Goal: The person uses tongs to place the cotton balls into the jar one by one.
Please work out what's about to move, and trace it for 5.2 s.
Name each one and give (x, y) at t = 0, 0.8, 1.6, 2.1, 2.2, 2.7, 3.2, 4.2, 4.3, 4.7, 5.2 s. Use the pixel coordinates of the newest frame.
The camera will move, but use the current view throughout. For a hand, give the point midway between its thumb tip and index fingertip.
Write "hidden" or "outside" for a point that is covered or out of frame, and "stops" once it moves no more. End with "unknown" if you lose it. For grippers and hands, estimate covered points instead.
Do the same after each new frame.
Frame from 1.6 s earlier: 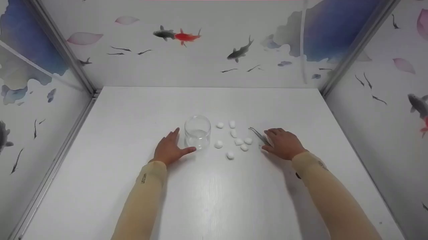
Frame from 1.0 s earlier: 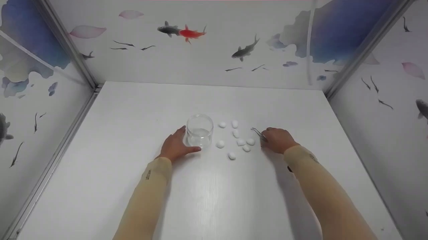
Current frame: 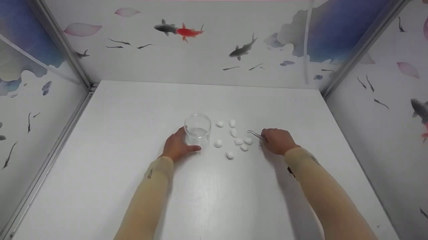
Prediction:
metal tweezers: (257, 135) (255, 136) (258, 142) (257, 142) (257, 142) (259, 142) (257, 143) (245, 126) (239, 123) (217, 123) (215, 126)
white cotton ball: (248, 141) (248, 141) (248, 141) (248, 141) (248, 141) (248, 141) (248, 141) (237, 124) (230, 121) (208, 122) (207, 124)
right hand: (266, 139) (263, 141) (266, 146) (265, 146) (264, 146) (267, 146) (265, 147) (254, 130) (248, 127) (228, 126) (226, 129)

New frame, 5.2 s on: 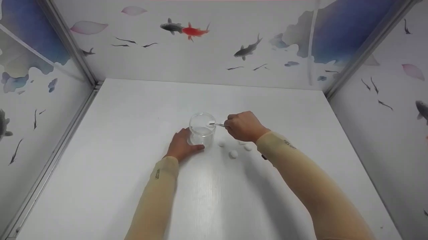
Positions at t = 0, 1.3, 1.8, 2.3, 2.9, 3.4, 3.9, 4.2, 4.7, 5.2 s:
metal tweezers: (220, 125) (255, 146) (256, 148) (256, 149) (257, 143) (253, 138) (246, 132) (237, 126) (223, 122) (218, 124)
white cotton ball: (211, 123) (200, 141) (200, 141) (200, 141) (200, 141) (200, 141) (200, 141) (200, 141) (200, 141) hidden
white cotton ball: (248, 147) (248, 147) (248, 147) (249, 148) (249, 141) (245, 136) (238, 131) (229, 125) (214, 121) hidden
right hand: (230, 128) (266, 151) (266, 153) (265, 153) (268, 148) (263, 141) (257, 136) (249, 130) (235, 125) (228, 127)

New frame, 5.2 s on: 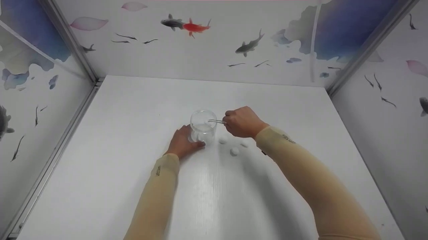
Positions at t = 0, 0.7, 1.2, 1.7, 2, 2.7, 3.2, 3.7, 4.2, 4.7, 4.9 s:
metal tweezers: (219, 121) (248, 131) (258, 141) (254, 145) (254, 145) (253, 144) (254, 140) (246, 134) (239, 124) (225, 118) (220, 121)
white cotton ball: (244, 143) (244, 143) (244, 143) (244, 143) (244, 143) (247, 143) (247, 139) (238, 133) (231, 123) (218, 118) (212, 120)
right hand: (229, 124) (258, 135) (267, 146) (264, 148) (261, 148) (262, 148) (264, 144) (256, 137) (249, 128) (237, 122) (231, 124)

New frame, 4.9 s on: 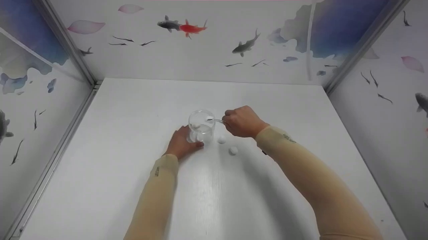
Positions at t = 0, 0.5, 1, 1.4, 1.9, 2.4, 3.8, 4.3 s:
metal tweezers: (218, 121) (217, 122) (236, 128) (246, 145) (243, 151) (242, 151) (242, 133) (237, 123)
white cotton ball: (233, 151) (233, 151) (233, 151) (233, 151) (233, 151) (233, 151) (234, 131) (228, 122)
right hand: (229, 123) (227, 125) (246, 132) (255, 148) (254, 154) (253, 155) (252, 136) (246, 126)

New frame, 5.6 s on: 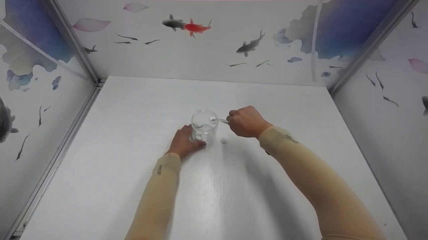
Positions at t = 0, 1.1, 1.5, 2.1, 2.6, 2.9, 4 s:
metal tweezers: (223, 121) (241, 126) (239, 136) (235, 140) (235, 141) (235, 140) (245, 132)
white cotton ball: (213, 119) (210, 135) stops
white cotton ball: (224, 140) (224, 140) (224, 140) (224, 140) (225, 141) (224, 140) (236, 130)
right hand: (234, 123) (250, 131) (248, 140) (245, 142) (244, 144) (245, 143) (254, 135)

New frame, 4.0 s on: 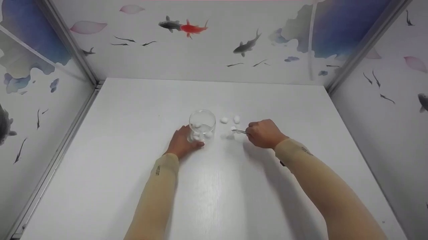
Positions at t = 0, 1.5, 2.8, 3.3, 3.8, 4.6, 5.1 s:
metal tweezers: (242, 132) (222, 122) (241, 125) (248, 128) stops
white cotton ball: (233, 129) (212, 121) hidden hidden hidden hidden hidden
right hand: (251, 135) (231, 125) (250, 129) (257, 132) stops

